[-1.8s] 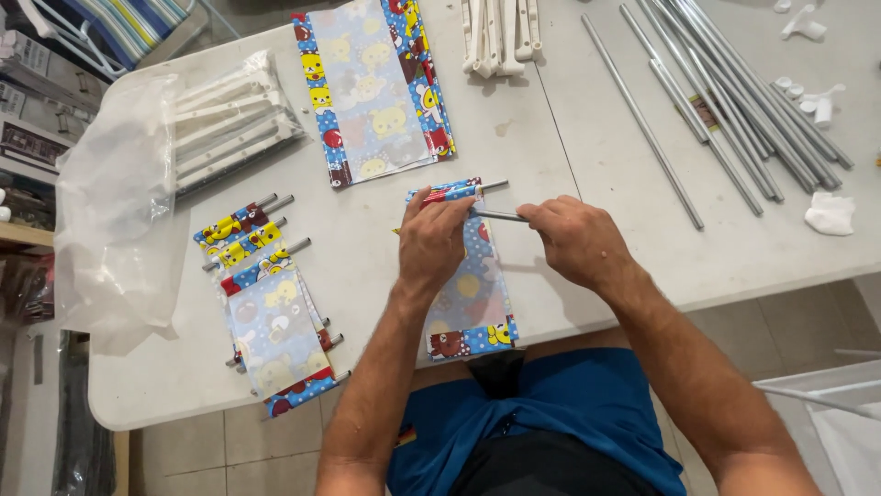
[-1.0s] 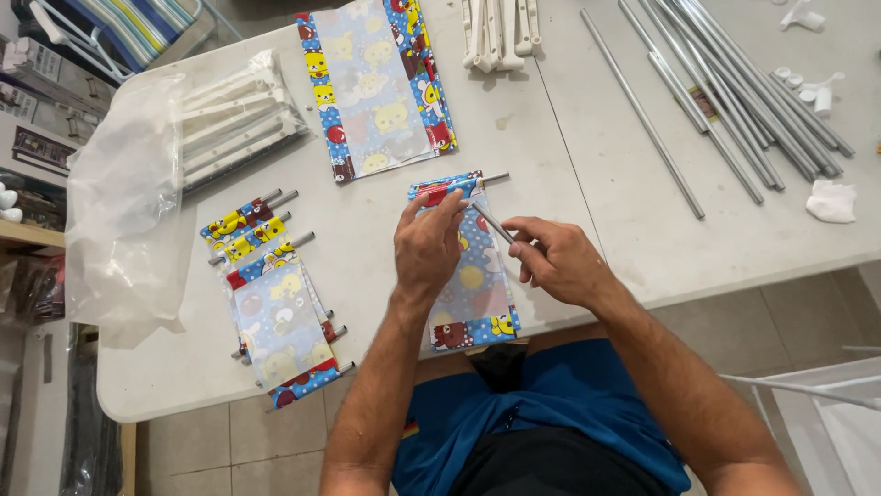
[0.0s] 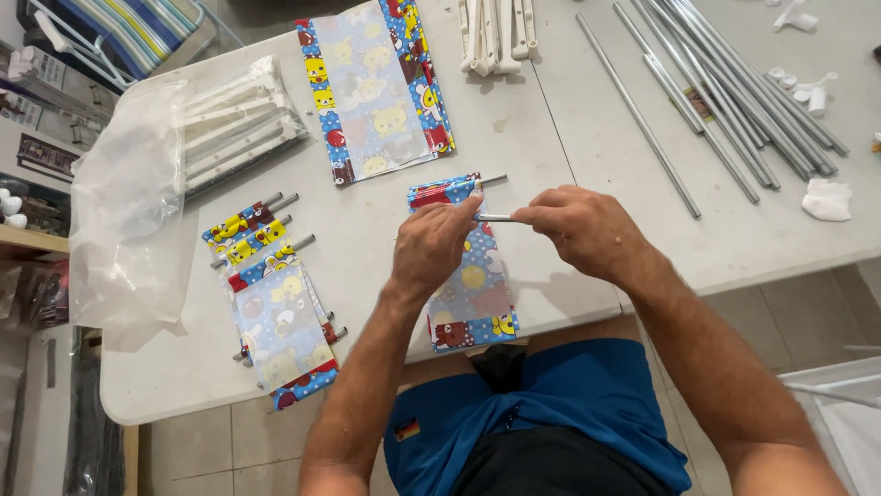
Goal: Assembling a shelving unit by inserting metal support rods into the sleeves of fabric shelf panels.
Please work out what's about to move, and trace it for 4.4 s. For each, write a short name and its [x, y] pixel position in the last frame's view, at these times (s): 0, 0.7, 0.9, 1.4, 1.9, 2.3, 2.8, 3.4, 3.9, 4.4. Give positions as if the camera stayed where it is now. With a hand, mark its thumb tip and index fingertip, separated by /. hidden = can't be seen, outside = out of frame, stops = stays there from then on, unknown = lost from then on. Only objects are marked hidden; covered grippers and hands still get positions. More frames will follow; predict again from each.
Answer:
cartoon-print fabric panel with yellow bears: [471, 278] [470, 278] [468, 282] [464, 274] [454, 244] stops
short metal rod: [497, 218] [508, 223] [507, 217] [500, 193] [491, 181] stops
short metal rod: hidden hidden hidden hidden hidden hidden hidden hidden [713, 100] [651, 101]
pile of long metal rods: [746, 90] [746, 90] [746, 90] [746, 90] [746, 90] [746, 90] [706, 43] [707, 46] [695, 89] [695, 89]
left hand: [472, 218]/[478, 200] [476, 226]/[474, 215] [477, 226]/[473, 221] [470, 205]/[480, 203] [472, 280]/[475, 258] [461, 318]/[455, 304] stops
right hand: [534, 221]/[514, 217] [521, 227]/[521, 205] [525, 220]/[537, 213] [524, 235]/[533, 206] [648, 175]/[660, 152] [659, 121]/[682, 112] [706, 115]/[725, 107] [727, 134]/[745, 119] [713, 132]/[731, 128] [656, 119]/[681, 120]

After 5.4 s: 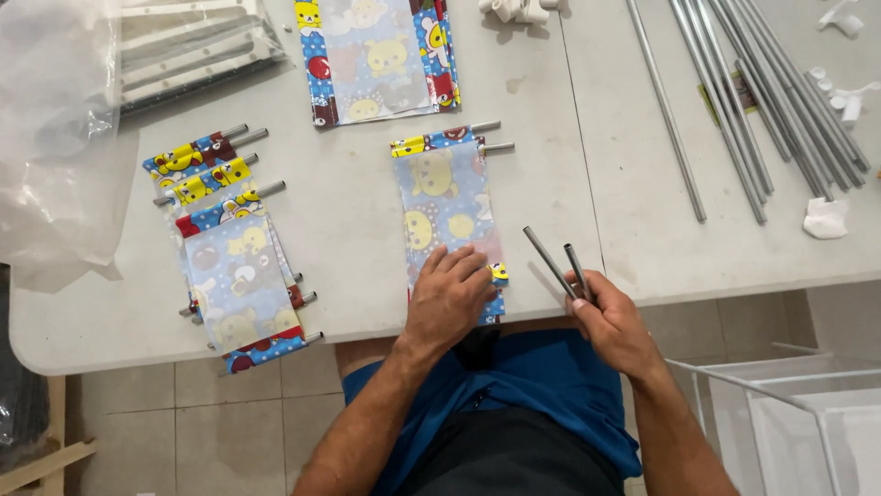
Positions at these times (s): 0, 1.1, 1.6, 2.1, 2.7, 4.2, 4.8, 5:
cartoon-print fabric panel with yellow bears: [447, 214] [451, 212] [453, 214] [452, 197] stops
cartoon-print fabric panel with blue hems: [490, 306] [490, 306] [470, 287] [450, 268] stops
short metal rod: [549, 263] [511, 286] [498, 244] [486, 203] stops
short metal rod: [577, 271] [557, 286] [514, 261] [542, 263] [520, 302] [511, 306] [510, 300] [506, 300]
left hand: [497, 288]/[490, 274] [483, 281]/[478, 276] [496, 287]/[494, 275] [475, 304]/[477, 298] [483, 305]/[478, 290] [477, 302]/[475, 292] [487, 302]/[483, 295] [496, 301]/[489, 296]
right hand: [578, 298]/[562, 279] [552, 292]/[544, 281] [496, 272]/[502, 267] [561, 270]/[553, 269] [542, 323]/[531, 314] [534, 314]/[519, 303] [533, 299]/[529, 294] [524, 301]/[516, 291]

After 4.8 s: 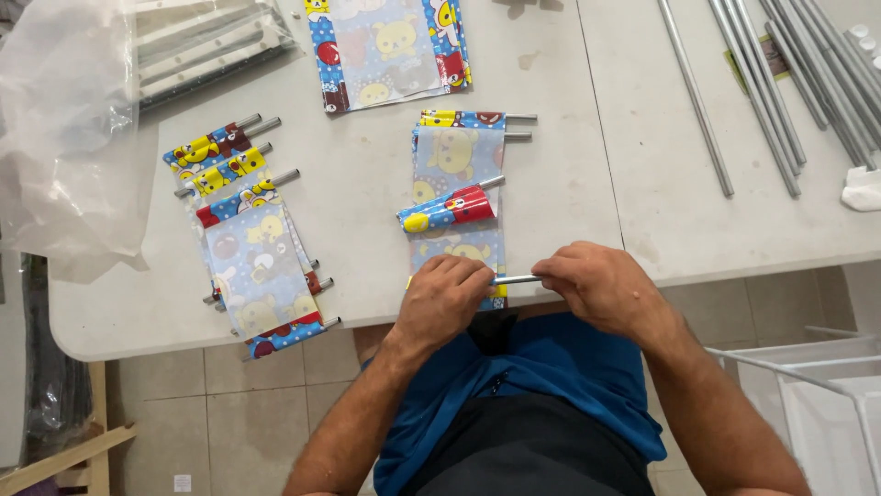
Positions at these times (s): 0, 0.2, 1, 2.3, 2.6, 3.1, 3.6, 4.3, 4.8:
cartoon-print fabric panel with yellow bears: [456, 176] [456, 176] [456, 176] [199, 80] [185, 165] [237, 229] stops
cartoon-print fabric panel with blue hems: [458, 247] [459, 246] [489, 246] [181, 126] [180, 190] [256, 311] stops
short metal rod: [518, 136] [518, 136] [518, 136] hidden [209, 97] hidden hidden hidden hidden
short metal rod: [520, 118] [520, 118] [520, 118] hidden [203, 80] hidden hidden hidden hidden
short metal rod: [490, 182] [490, 182] [490, 182] [256, 133] [241, 225] hidden hidden hidden hidden
short metal rod: [518, 280] [514, 280] [526, 269] hidden [246, 233] hidden hidden hidden hidden
pile of long metal rods: [798, 80] [798, 80] [798, 80] [798, 80] [798, 80] [798, 80] [816, 11] [803, 27] [795, 28]
left hand: [495, 283]/[491, 276] [504, 282]/[497, 277] [489, 249]/[486, 238] [119, 65]/[93, 39] [164, 254]/[160, 243] [446, 283]/[441, 259] [472, 279]/[468, 255] stops
right hand: [542, 279]/[538, 274] [534, 281]/[525, 271] [520, 269]/[522, 255] [538, 262]/[548, 236] [532, 265]/[541, 237] [610, 217]/[615, 203] [811, 122]/[797, 110] [860, 116]/[861, 107] [849, 111]/[864, 103]

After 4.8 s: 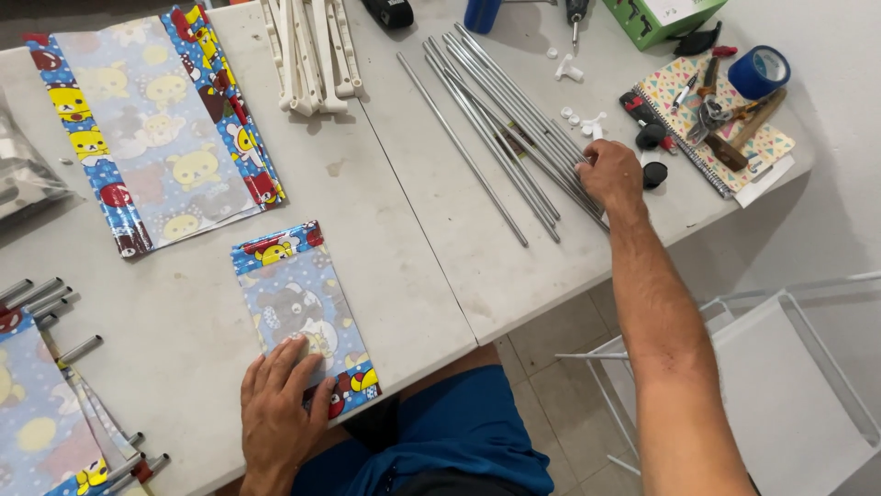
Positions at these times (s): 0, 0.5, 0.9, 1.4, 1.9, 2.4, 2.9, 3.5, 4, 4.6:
short metal rod: hidden hidden hidden hidden [558, 159] [505, 159] [396, 345] [398, 365] [396, 367] [394, 379]
short metal rod: hidden hidden hidden hidden [551, 145] [511, 127] [376, 333] [385, 337] [383, 339] [373, 358]
pile of long metal rods: [512, 124] [510, 131] [505, 124] [502, 129] [503, 159] stops
left hand: [330, 381]/[318, 357] [330, 379]/[319, 357] [329, 379]/[318, 357] [329, 381]/[318, 358] [330, 380]/[319, 358] [321, 381]/[312, 365] [356, 388]/[342, 371] [353, 381]/[342, 377] [349, 380]/[337, 380] [347, 382]/[337, 383]
right hand: [580, 164]/[586, 157] [575, 164]/[583, 161] [565, 142]/[554, 137] [531, 136]/[533, 127] [564, 167]/[577, 172] [524, 181]/[518, 188] [416, 350]/[402, 350] [419, 363]/[418, 368] [416, 370]/[416, 375] [411, 378]/[414, 382]

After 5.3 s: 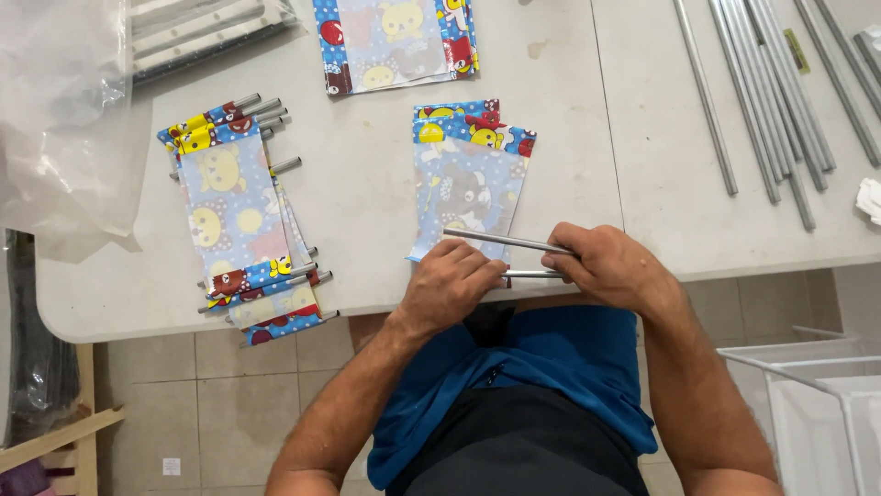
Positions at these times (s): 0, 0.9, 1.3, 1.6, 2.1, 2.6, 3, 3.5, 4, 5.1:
short metal rod: [531, 274] [549, 263] [536, 254] [529, 247] [509, 283] stops
short metal rod: [509, 241] [578, 168] [551, 183] [537, 189] [614, 175] [563, 107] [537, 94] [520, 136] [522, 132] [516, 125]
left hand: [509, 275]/[502, 266] [488, 270]/[490, 261] [504, 260]/[506, 258] [514, 259]/[515, 254] [490, 230]/[483, 211] [473, 135]/[483, 109] [475, 132]/[490, 118] [480, 133]/[482, 122] [499, 140]/[489, 114] [505, 144]/[484, 118]
right hand: [548, 260]/[556, 263] [577, 209]/[569, 219] [550, 226]/[543, 239] [535, 231]/[527, 243] [619, 206]/[592, 227] [577, 125]/[567, 106] [563, 95]/[557, 86] [547, 118]/[535, 117] [546, 118]/[534, 117] [547, 111]/[534, 108]

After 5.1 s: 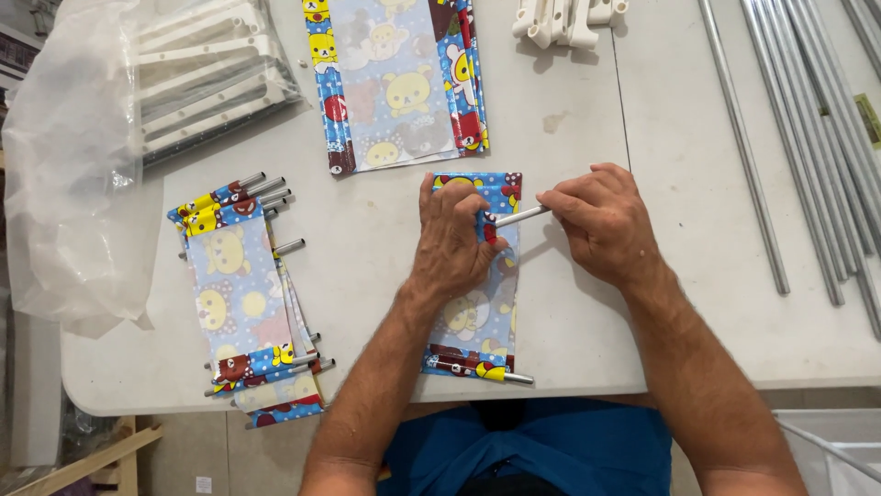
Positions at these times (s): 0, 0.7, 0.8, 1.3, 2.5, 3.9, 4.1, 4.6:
cartoon-print fabric panel with brown bear: [476, 300] [476, 295] [476, 296] [467, 303] [464, 320] [240, 308] stops
short metal rod: [522, 216] [530, 214] [528, 217] [522, 232] [487, 278] hidden hidden hidden
pile of long metal rods: [819, 145] [819, 145] [819, 145] [819, 145] [819, 145] [819, 145] [814, 107] [831, 116]
left hand: [506, 246]/[486, 210] [496, 229]/[484, 210] [496, 226]/[486, 214] [513, 237]/[498, 231] [474, 282]/[453, 277] [498, 217]/[505, 187] stops
right hand: [556, 203]/[541, 199] [566, 208]/[550, 207] [567, 210]/[555, 214] [546, 231]/[538, 232] [634, 217]/[585, 143] [774, 214]/[789, 197] [850, 216]/[854, 204] outside

